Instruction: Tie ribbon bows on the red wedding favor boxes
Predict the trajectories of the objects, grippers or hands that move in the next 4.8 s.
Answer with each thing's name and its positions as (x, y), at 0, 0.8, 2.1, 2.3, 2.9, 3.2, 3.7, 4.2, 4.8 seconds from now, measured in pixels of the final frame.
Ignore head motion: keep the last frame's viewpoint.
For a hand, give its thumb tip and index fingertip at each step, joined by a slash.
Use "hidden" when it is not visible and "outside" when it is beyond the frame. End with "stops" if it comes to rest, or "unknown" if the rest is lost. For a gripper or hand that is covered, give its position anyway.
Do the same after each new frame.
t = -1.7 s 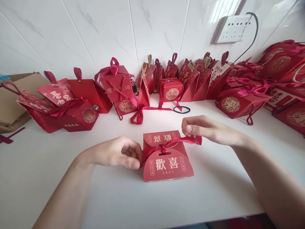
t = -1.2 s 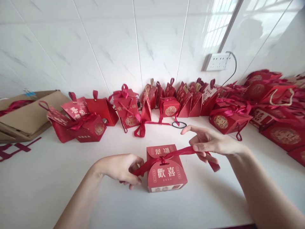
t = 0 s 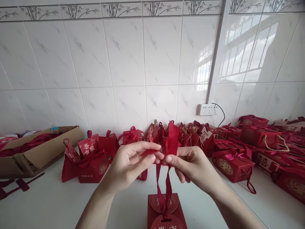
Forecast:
red square favor box with rounded flaps: (166, 214) (166, 214) outside outside outside outside outside (160, 225) outside
red satin ribbon: (169, 162) (160, 227) outside outside outside outside (159, 227) (162, 227) (160, 216)
left hand: (156, 154)/(161, 149) (130, 153)/(125, 186) (142, 201)/(142, 210) (140, 203)/(141, 211) (139, 205)/(141, 210) (140, 202)/(145, 202) (143, 194)/(146, 189) (147, 196)/(152, 193) (144, 180)/(145, 185)
right hand: (161, 157)/(167, 172) (190, 172)/(198, 196) (156, 203)/(157, 207) (156, 205)/(157, 207) (156, 219)/(159, 217) (151, 212)/(157, 217) (153, 203)/(161, 207) (162, 207)/(167, 207) (167, 218)/(172, 211)

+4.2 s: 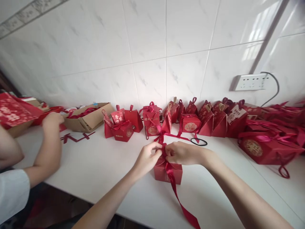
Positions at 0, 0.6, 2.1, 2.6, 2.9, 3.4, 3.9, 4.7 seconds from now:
red satin ribbon: (169, 169) (168, 162) (160, 122) (168, 117) (171, 117) (166, 116) (169, 111) (174, 118)
left hand: (160, 151)/(165, 151) (158, 140)/(159, 144) (168, 115)/(174, 127) (176, 127)/(171, 146) (176, 128)/(174, 138) (164, 113)/(164, 122) (171, 114)/(175, 122) (177, 126)/(179, 125)
right hand: (171, 160)/(175, 160) (174, 165)/(178, 162) (173, 118)/(178, 123) (170, 120)/(176, 123) (169, 122)/(179, 122) (183, 111)/(188, 116) (177, 112)/(184, 121) (172, 121)/(182, 126)

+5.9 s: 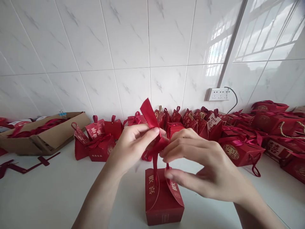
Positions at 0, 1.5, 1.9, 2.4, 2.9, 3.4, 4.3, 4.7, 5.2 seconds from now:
red satin ribbon: (156, 141) (167, 145) (160, 147) (159, 149) (160, 146) (159, 145) (161, 148) (161, 146) (164, 146)
left hand: (160, 128)/(164, 131) (169, 138)/(167, 146) (168, 137)/(172, 143) (168, 134)/(174, 139) (162, 131)/(163, 139) (163, 131)/(163, 138) (167, 133)/(169, 143) (166, 134)/(170, 140) (167, 137)/(165, 147)
right hand: (168, 172)/(167, 172) (167, 136)/(166, 149) (160, 154)/(164, 149) (164, 150)/(163, 149) (163, 148)/(162, 143) (164, 146)/(165, 151) (164, 153)/(166, 158) (172, 151)/(176, 155) (175, 145)/(167, 139)

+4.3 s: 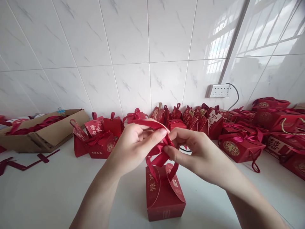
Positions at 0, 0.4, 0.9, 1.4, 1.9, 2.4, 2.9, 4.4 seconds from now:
red satin ribbon: (162, 145) (162, 142) (165, 143) (162, 137) (170, 137) (173, 133) (177, 147) (171, 138)
left hand: (168, 129)/(170, 140) (168, 130)/(171, 137) (168, 133)/(166, 144) (161, 125)/(156, 136) (167, 125)/(167, 129) (176, 132)/(171, 143) (181, 146)/(183, 141) (168, 133)/(162, 141)
right hand: (165, 149)/(167, 155) (173, 148)/(178, 152) (176, 142)/(167, 136) (167, 143)/(165, 140) (176, 135)/(182, 114) (178, 132)/(187, 115) (179, 131)/(188, 120) (189, 124)/(190, 122)

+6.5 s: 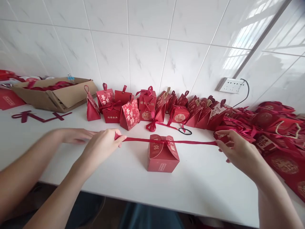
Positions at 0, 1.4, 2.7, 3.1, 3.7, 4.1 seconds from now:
red satin ribbon: (164, 141) (166, 145) (166, 149) stops
left hand: (124, 137)/(118, 144) (160, 145)/(151, 155) (152, 147)/(144, 153) (151, 147)/(143, 152) (152, 148)/(148, 156) (152, 148)/(147, 156)
right hand: (216, 139)/(216, 136) (176, 144)/(179, 150) (186, 154)/(193, 167) (186, 154)/(193, 167) (183, 154)/(188, 168) (184, 154)/(188, 169)

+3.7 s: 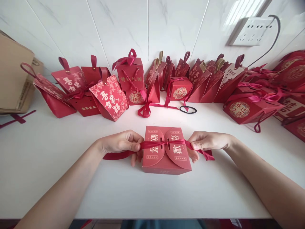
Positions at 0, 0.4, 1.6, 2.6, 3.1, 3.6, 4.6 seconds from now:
red square favor box with rounded flaps: (166, 150) (166, 150) (161, 151) (171, 195) stops
red satin ribbon: (165, 143) (166, 143) (161, 138) (173, 172) (169, 171) (162, 160) (162, 153)
left hand: (143, 149)/(141, 157) (142, 149)/(139, 157) (150, 150)/(143, 153) (151, 183)/(135, 183) (150, 182)/(150, 170) (146, 168)/(152, 163) (165, 150)/(156, 146)
right hand: (191, 147)/(198, 161) (192, 147)/(199, 163) (176, 153)/(178, 152) (199, 185)/(203, 181) (183, 177)/(175, 171) (170, 154)/(161, 158) (166, 156)/(163, 157)

